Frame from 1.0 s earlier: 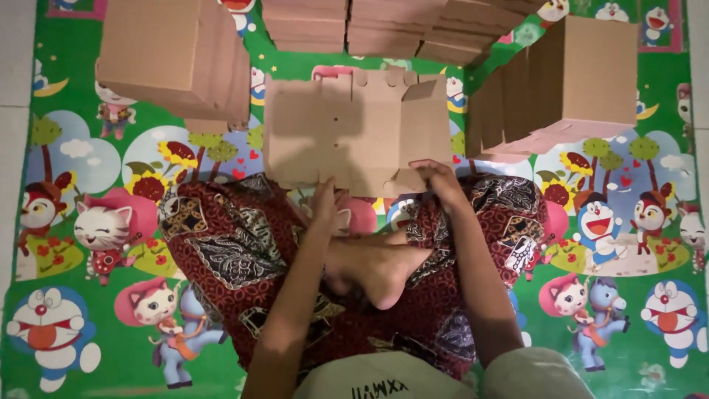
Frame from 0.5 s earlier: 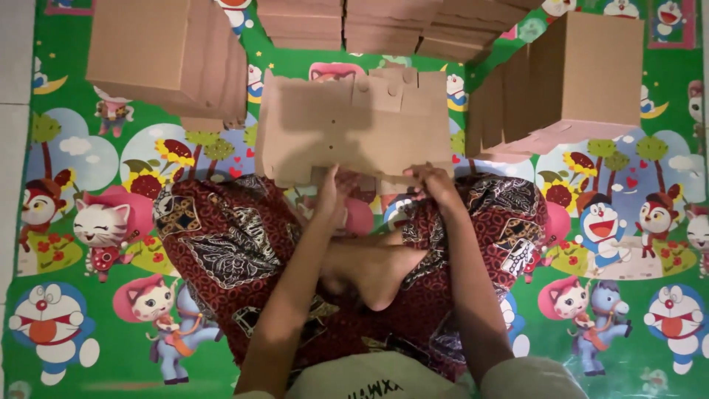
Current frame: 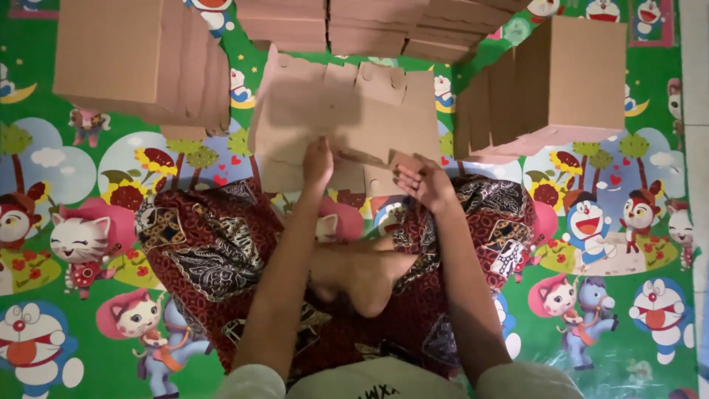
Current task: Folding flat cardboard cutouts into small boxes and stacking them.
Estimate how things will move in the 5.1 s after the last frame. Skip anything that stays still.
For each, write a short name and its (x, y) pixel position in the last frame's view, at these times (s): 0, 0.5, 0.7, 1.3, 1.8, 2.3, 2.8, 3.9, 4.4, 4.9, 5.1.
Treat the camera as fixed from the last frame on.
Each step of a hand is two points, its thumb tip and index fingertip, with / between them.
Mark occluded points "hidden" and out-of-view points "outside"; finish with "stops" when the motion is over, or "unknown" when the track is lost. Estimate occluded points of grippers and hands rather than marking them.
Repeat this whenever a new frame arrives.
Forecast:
flat brown cardboard box cutout: (346, 120) (348, 117) (350, 120) (362, 125) (359, 128) (355, 121) (359, 121) (353, 129) (353, 124) (348, 121) (338, 126)
left hand: (327, 136)/(334, 151) (356, 140)/(351, 155) (352, 143)/(344, 144) (359, 156)/(350, 160) (351, 152)/(345, 153) (257, 158)/(274, 133) (275, 159)/(272, 156) (277, 167)/(273, 142) (274, 165)/(270, 136) (255, 136)/(261, 135) (254, 142)/(256, 142)
right hand: (420, 154)/(411, 159) (384, 156)/(400, 156) (384, 163)/(399, 157) (374, 159)/(401, 139) (369, 154)/(397, 124) (324, 161)/(321, 155) (319, 163)/(315, 154) (290, 172)/(310, 127) (283, 171)/(301, 121) (288, 173)/(290, 131) (335, 172)/(339, 158)

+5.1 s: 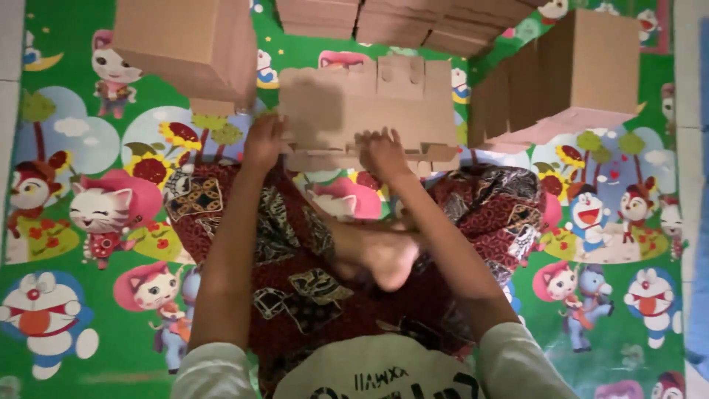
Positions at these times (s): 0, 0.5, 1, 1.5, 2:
flat brown cardboard box cutout: (367, 113) (367, 124) (369, 142) (370, 119) (367, 122)
left hand: (284, 124)/(284, 125) (304, 125)/(303, 121) (375, 118)/(371, 79) (402, 130)/(396, 128) (398, 143)/(398, 129)
right hand: (360, 159)/(364, 146) (419, 136)/(427, 108) (426, 107)/(425, 83) (435, 101)/(438, 90) (420, 134)/(412, 94)

